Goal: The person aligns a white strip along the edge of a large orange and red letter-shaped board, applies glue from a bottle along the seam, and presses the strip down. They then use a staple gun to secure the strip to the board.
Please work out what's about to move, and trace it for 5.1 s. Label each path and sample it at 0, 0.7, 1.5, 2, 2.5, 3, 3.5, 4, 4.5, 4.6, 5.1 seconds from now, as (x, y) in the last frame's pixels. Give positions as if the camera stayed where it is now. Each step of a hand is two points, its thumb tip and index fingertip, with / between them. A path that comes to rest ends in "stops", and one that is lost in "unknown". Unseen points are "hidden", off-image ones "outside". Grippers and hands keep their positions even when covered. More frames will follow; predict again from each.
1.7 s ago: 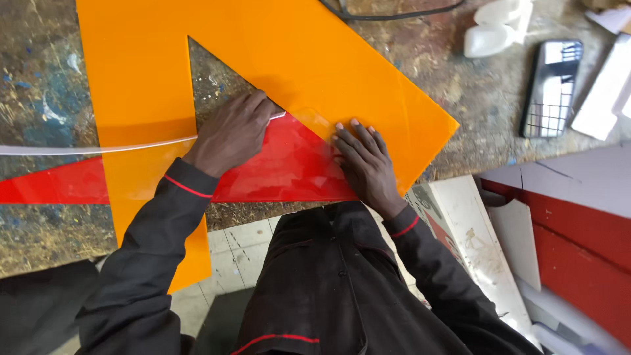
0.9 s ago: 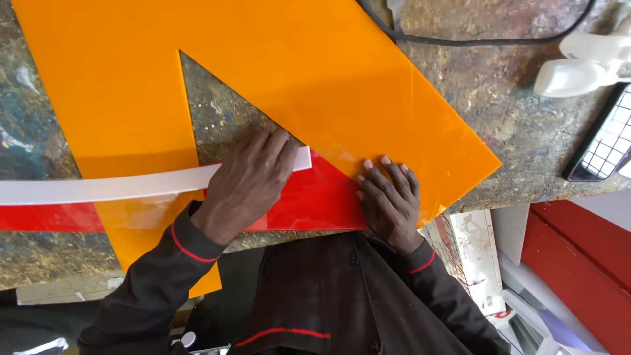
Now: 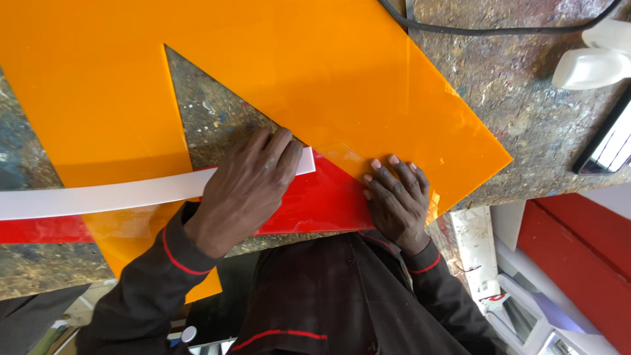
long white plastic strip: (153, 191) (156, 189) (152, 193) (142, 199) (122, 208) (124, 204) (123, 205) (109, 207) stops
left hand: (267, 168)/(292, 152) (277, 154)/(286, 156) (274, 157)/(286, 159) (267, 158)/(284, 152) (278, 157)/(283, 155) (279, 156)/(282, 153) (276, 158)/(283, 155) (273, 155)/(284, 154) (281, 152)/(287, 151) stops

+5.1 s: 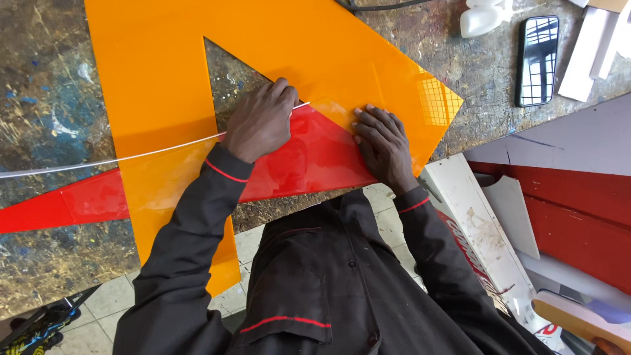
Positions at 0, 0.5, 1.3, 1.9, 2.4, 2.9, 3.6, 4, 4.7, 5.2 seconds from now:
long white plastic strip: (155, 152) (156, 152) (145, 154) (71, 115) (64, 89) (74, 126) (75, 166) (70, 165) (65, 161) (64, 156)
left hand: (283, 111)/(287, 109) (282, 115)/(287, 110) (277, 115)/(286, 109) (178, 71)/(177, 64) (185, 36)/(183, 31) (196, 70)/(191, 74) (208, 117)/(213, 116) (212, 121)/(214, 116) (217, 126)/(217, 125) (213, 124)/(217, 121)
right hand: (356, 136)/(353, 126) (355, 136)/(353, 127) (354, 135)/(352, 125) (355, 152)/(349, 122) (322, 146)/(307, 116) (320, 153)/(309, 123) (322, 151)/(311, 124) (318, 152)/(309, 124) (326, 130)/(322, 110) (328, 128)/(326, 110)

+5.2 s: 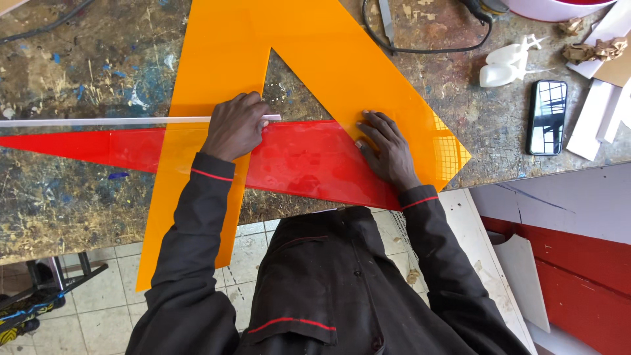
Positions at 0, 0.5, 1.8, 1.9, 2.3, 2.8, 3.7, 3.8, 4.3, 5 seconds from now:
long white plastic strip: (140, 120) (145, 122) (160, 125) (160, 125) (156, 125) (146, 116) (157, 118) (155, 118) (166, 113) (225, 77)
left hand: (261, 121)/(265, 119) (260, 125)/(265, 124) (261, 128)/(268, 129) (262, 128)/(268, 128) (260, 129)/(269, 127) (227, 113)/(237, 107) (238, 118)/(248, 113) (237, 119)/(247, 113) (296, 128)/(305, 127) (284, 129)/(289, 125)
right hand: (358, 141)/(359, 126) (358, 140)/(358, 124) (358, 139)/(359, 124) (358, 138)/(359, 124) (359, 137)/(359, 123) (360, 137)/(360, 123) (361, 135)/(361, 122) (360, 136)/(361, 123) (362, 136)/(363, 124) (392, 104)/(397, 100)

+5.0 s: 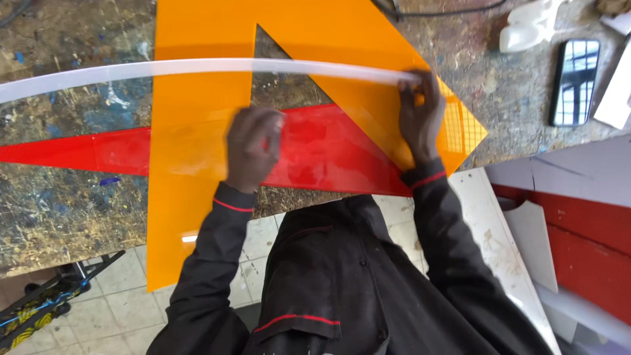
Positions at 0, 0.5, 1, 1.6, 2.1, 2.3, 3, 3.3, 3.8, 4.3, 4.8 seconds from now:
long white plastic strip: (207, 65) (219, 65) (211, 65) (203, 65) (205, 66) (205, 65) (193, 100) (174, 123) (181, 120) (189, 123) (186, 123)
left hand: (278, 122)/(284, 118) (327, 111)/(332, 105) (329, 112)/(334, 104) (325, 112)/(333, 105) (323, 111)/(328, 109) (325, 110)/(328, 105) (332, 108)/(341, 83) (311, 112)/(318, 101) (308, 121)/(316, 104) (309, 115)/(310, 105) (313, 109)/(313, 107)
right hand: (399, 82)/(404, 77) (399, 62)/(404, 50) (400, 62)/(406, 47) (400, 62)/(404, 49) (398, 65)/(403, 51) (399, 63)/(403, 50) (361, 91)/(360, 82) (331, 107)/(329, 103) (353, 107)/(344, 95) (375, 92)/(370, 83) (374, 92)/(371, 79)

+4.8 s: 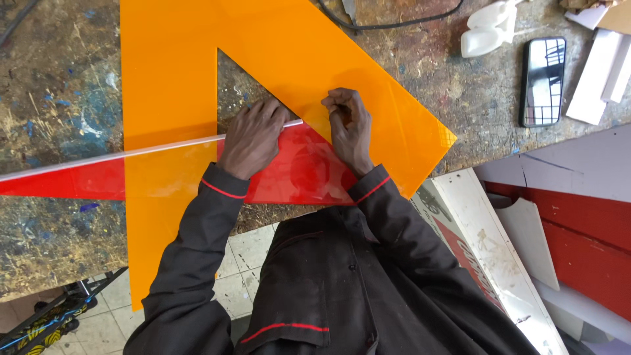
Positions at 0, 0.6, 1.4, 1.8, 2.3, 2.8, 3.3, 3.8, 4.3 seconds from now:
long white plastic strip: (151, 150) (153, 147) (158, 146) (158, 146) (164, 145) (162, 148) (151, 149) (140, 152) (137, 154)
right hand: (336, 107)/(330, 95) (335, 100)/(330, 94) (329, 100)/(323, 95) (323, 102)/(325, 98) (354, 92)/(366, 118) (340, 86)/(346, 92) (350, 86)/(364, 112) stops

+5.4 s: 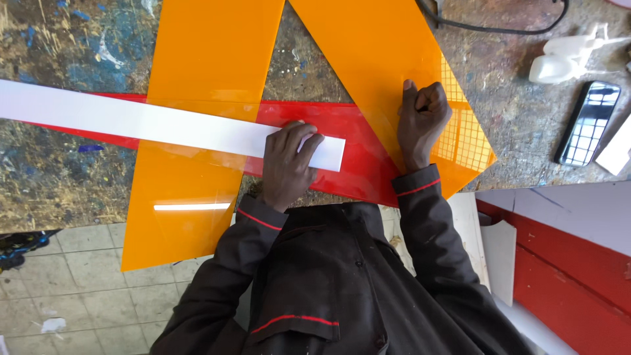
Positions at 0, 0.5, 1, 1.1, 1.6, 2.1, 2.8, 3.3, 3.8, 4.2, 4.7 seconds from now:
left hand: (307, 157)/(322, 139) (309, 156)/(321, 136) (311, 154)/(320, 138) (312, 153)/(320, 137) (318, 149)/(320, 134) (338, 172)/(331, 138) (340, 171)/(333, 128) (338, 166)/(329, 125) (341, 171)/(331, 136) (342, 171)/(329, 143) (342, 177)/(325, 157)
right hand: (410, 80)/(415, 108) (410, 80)/(413, 109) (410, 82)/(414, 110) (410, 81)/(414, 110) (412, 83)/(414, 112) (410, 84)/(413, 111) (407, 84)/(411, 90) (331, 164)/(334, 139) (333, 163)/(341, 131) (333, 184)/(331, 145) (344, 163)/(325, 145)

